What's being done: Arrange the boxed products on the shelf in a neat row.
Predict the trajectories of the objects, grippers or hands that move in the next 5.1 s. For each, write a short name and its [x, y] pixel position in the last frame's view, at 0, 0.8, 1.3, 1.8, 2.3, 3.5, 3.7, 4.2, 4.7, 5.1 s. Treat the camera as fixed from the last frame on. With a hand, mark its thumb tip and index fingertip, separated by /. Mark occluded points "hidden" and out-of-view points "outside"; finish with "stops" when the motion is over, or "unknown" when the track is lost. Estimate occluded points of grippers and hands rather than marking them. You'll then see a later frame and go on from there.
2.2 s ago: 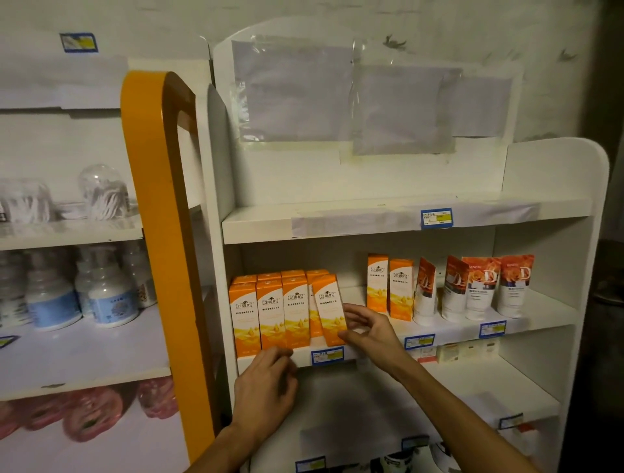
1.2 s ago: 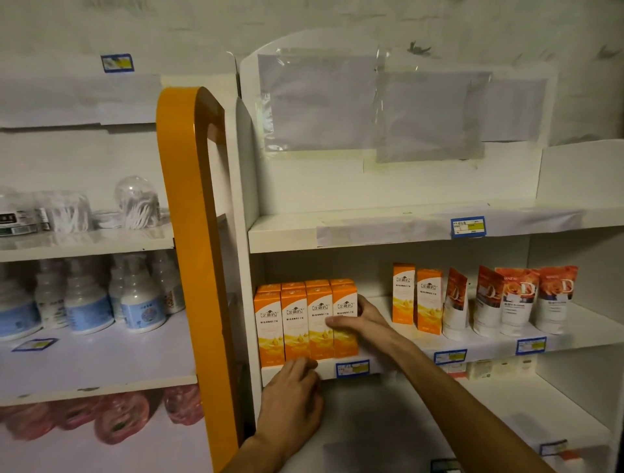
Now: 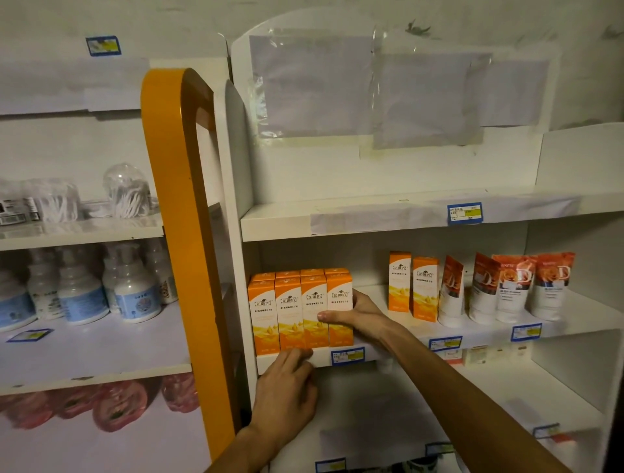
left hand: [317, 383]/[318, 371] [309, 337]/[308, 312] [325, 289]/[311, 255] [320, 288]/[312, 270] [318, 303]/[313, 271] [314, 310]/[309, 279] [313, 312]/[311, 279] [312, 315]/[309, 282] [338, 287]/[320, 253] [349, 290]/[338, 262]
right hand: [320, 319]/[327, 297] [341, 323]/[363, 281] [336, 311]/[339, 281] [340, 303]/[339, 286] [340, 306]/[340, 286] [336, 310]/[342, 283] [336, 311]/[340, 284] [333, 313]/[340, 286] [383, 301]/[386, 276] [421, 279]/[424, 250]

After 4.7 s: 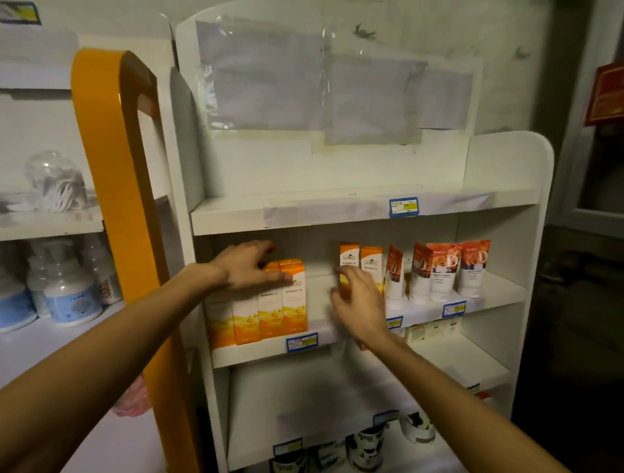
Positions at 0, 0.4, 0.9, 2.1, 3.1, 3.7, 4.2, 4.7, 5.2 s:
orange and white carton: [372, 265] [368, 277] [338, 277] [315, 287] [314, 288] [314, 288] [314, 288] hidden hidden
orange and white carton: [349, 261] [349, 261] [349, 261] [349, 261] [350, 280] [348, 276] [317, 295] stops
left hand: [291, 277]/[274, 246] [301, 280]/[291, 254] [306, 283]/[297, 255] [304, 285]/[306, 253] [302, 291]/[305, 252] [301, 289]/[304, 252] [304, 288]/[304, 253] [314, 269]/[305, 254] [312, 271]/[309, 252]
right hand: [333, 289]/[336, 265] [368, 267]/[371, 241] [332, 269]/[328, 247] [315, 291]/[318, 267] [352, 283]/[358, 268] [351, 278]/[353, 262] [318, 299]/[317, 286] [312, 305]/[314, 295] [346, 287]/[346, 271]

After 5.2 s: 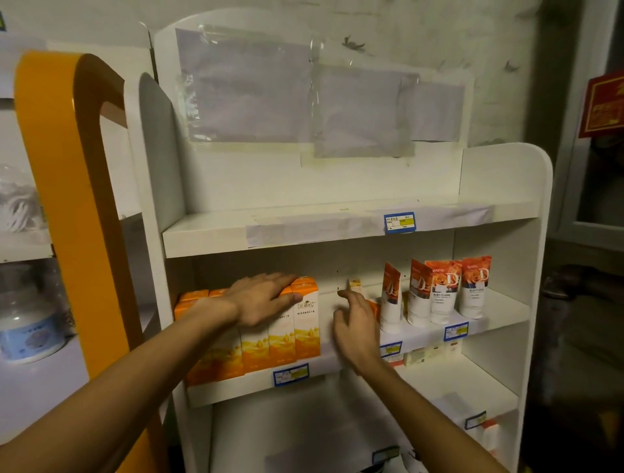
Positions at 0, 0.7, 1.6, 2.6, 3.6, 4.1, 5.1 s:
orange and white carton: [355, 289] [354, 289] [335, 314] [339, 298] [326, 304] stops
right hand: [340, 310]/[340, 292] [348, 309]/[357, 295] [331, 322]/[340, 311] [340, 314]/[350, 309] [329, 304]/[335, 280] [335, 314]/[333, 299] [327, 328]/[331, 302]

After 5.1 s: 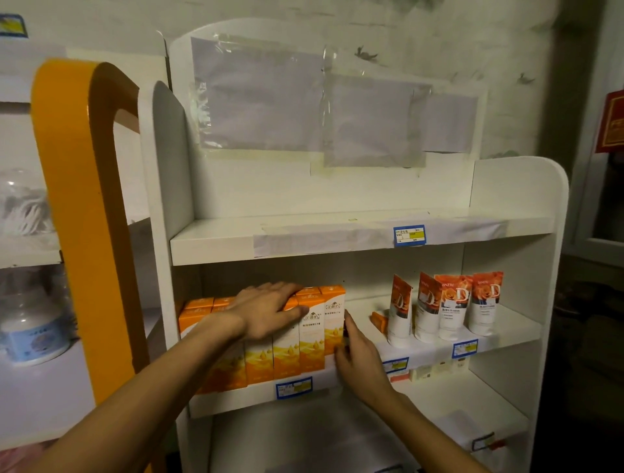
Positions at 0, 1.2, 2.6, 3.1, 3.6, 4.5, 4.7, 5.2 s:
orange and white carton: [333, 319] [351, 327] stops
orange and white carton: [379, 322] [368, 309] [352, 322] [356, 329] [361, 336] [375, 344] [368, 330] [350, 329]
left hand: [309, 307]/[304, 284] [308, 309]/[304, 283] [308, 312]/[302, 282] [312, 318]/[301, 282] stops
right hand: [332, 341]/[337, 314] [353, 331]/[349, 323] [346, 340]/[357, 326] [346, 343]/[364, 319] [356, 342]/[373, 344] [375, 355]/[374, 354] [363, 358]/[369, 338] [353, 350]/[356, 325]

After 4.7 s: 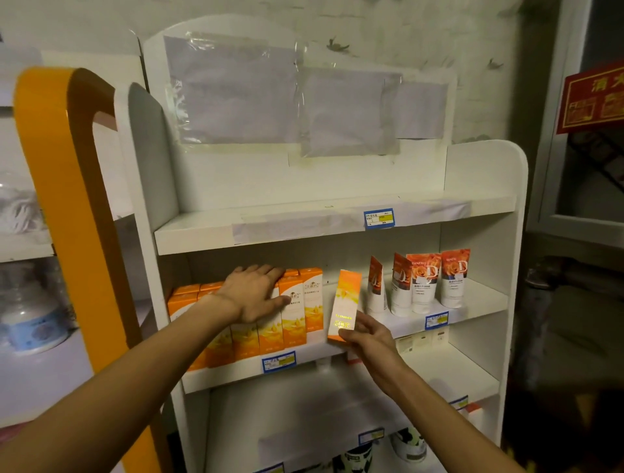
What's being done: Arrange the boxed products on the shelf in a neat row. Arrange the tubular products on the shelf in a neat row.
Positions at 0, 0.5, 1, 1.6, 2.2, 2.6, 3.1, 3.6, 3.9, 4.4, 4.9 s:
orange and white carton: [344, 306] [328, 306] [329, 308] [333, 304] [316, 307] stops
left hand: [291, 297]/[285, 267] [292, 299]/[285, 268] [292, 300]/[285, 270] [292, 298]/[284, 269] [294, 295]/[284, 269] [304, 283]/[298, 257] [307, 285]/[301, 265] [308, 289]/[302, 266] [311, 283]/[303, 255] [352, 299]/[348, 259] [396, 310]/[364, 273]
right hand: [340, 331]/[346, 314] [331, 325]/[334, 303] [339, 322]/[340, 302] [332, 294]/[348, 265] [314, 314]/[319, 292] [313, 303]/[314, 294] [311, 307]/[314, 295] [311, 306]/[315, 294] [329, 311]/[334, 294] [389, 321]/[382, 314] [412, 299]/[436, 285]

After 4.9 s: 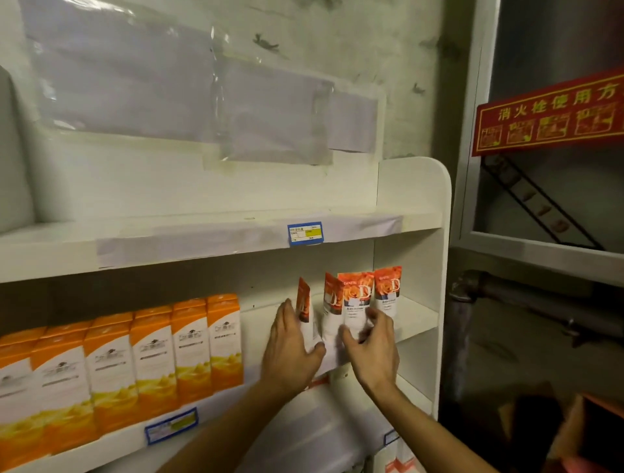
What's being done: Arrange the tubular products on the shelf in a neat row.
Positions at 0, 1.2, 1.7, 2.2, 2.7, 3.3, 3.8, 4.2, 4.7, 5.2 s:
red and white tube: [387, 292] [387, 292] [387, 292] [389, 294] [361, 300] [352, 295] [352, 295] [352, 295] [352, 296] [355, 299]
left hand: [325, 340]/[290, 297] [312, 336]/[293, 316] [313, 336]/[300, 314] [313, 337]/[301, 316] [312, 334]/[293, 314] [311, 335]/[291, 313] [310, 335]/[290, 314] [311, 338]/[292, 315] stops
right hand: [343, 325]/[369, 307] [325, 325]/[338, 310] [328, 323]/[334, 308] [378, 311]/[407, 299] [350, 318]/[368, 300] [319, 334]/[339, 315] [316, 334]/[338, 314] [315, 338]/[338, 319] [342, 309]/[373, 295] [343, 321]/[355, 305]

